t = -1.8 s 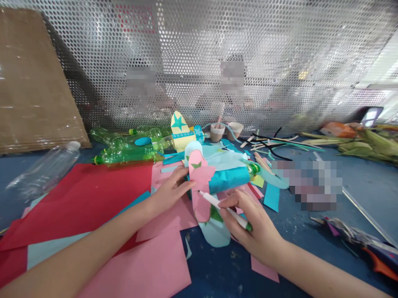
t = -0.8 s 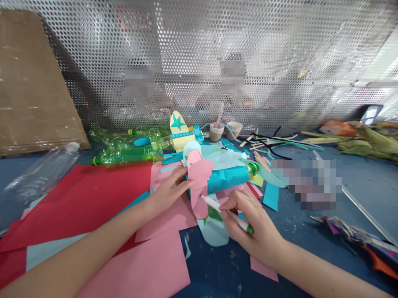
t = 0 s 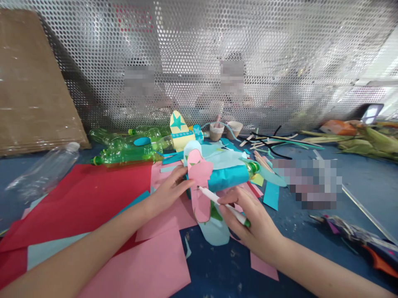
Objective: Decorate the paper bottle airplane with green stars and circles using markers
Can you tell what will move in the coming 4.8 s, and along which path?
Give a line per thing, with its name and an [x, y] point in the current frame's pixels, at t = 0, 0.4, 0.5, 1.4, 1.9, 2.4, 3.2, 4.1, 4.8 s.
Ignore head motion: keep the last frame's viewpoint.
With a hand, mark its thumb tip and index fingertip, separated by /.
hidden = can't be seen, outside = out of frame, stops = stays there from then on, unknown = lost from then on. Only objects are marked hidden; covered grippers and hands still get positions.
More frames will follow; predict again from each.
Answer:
white marker with green end: [225, 206] [226, 201] [226, 202] [224, 203] [226, 203] [232, 212] [222, 210] [226, 204] [225, 203]
right hand: [225, 204]/[223, 210] [226, 200]/[223, 205] [227, 201]/[224, 207] [224, 203]/[221, 207] [226, 201]/[225, 207] [232, 209]/[232, 217] [222, 206]/[221, 215] [223, 206]/[217, 207] [222, 206]/[217, 205]

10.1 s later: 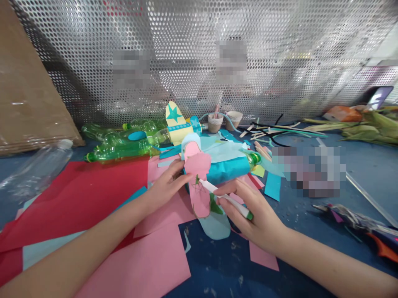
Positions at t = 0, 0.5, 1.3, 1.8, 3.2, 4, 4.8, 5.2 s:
white marker with green end: [226, 198] [228, 199] [227, 201] [230, 201] [225, 206] stops

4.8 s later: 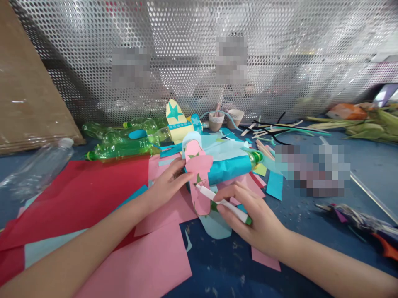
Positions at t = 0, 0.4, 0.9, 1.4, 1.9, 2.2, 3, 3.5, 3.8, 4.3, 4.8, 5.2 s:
white marker with green end: [224, 204] [225, 204] [225, 204] [224, 203] [226, 205] [227, 205] [237, 201] stops
right hand: [222, 203]/[218, 206] [223, 202]/[218, 205] [225, 203]/[220, 207] [221, 203]/[218, 206] [225, 203]/[220, 208] [225, 203]/[220, 208] [234, 200]/[228, 203] [232, 199]/[228, 203] stops

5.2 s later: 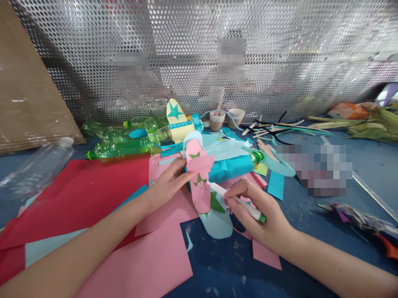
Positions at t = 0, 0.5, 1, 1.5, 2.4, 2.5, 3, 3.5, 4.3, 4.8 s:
white marker with green end: [236, 200] [238, 200] [237, 202] [235, 201] [235, 203] [237, 201] [236, 202] [232, 206] stops
right hand: [232, 197]/[229, 201] [233, 197]/[230, 200] [233, 198]/[230, 203] [232, 198]/[229, 202] [231, 198]/[230, 203] [232, 198]/[230, 203] [231, 198]/[230, 204] [232, 205]/[225, 207] [229, 205]/[224, 212] [228, 205]/[222, 209]

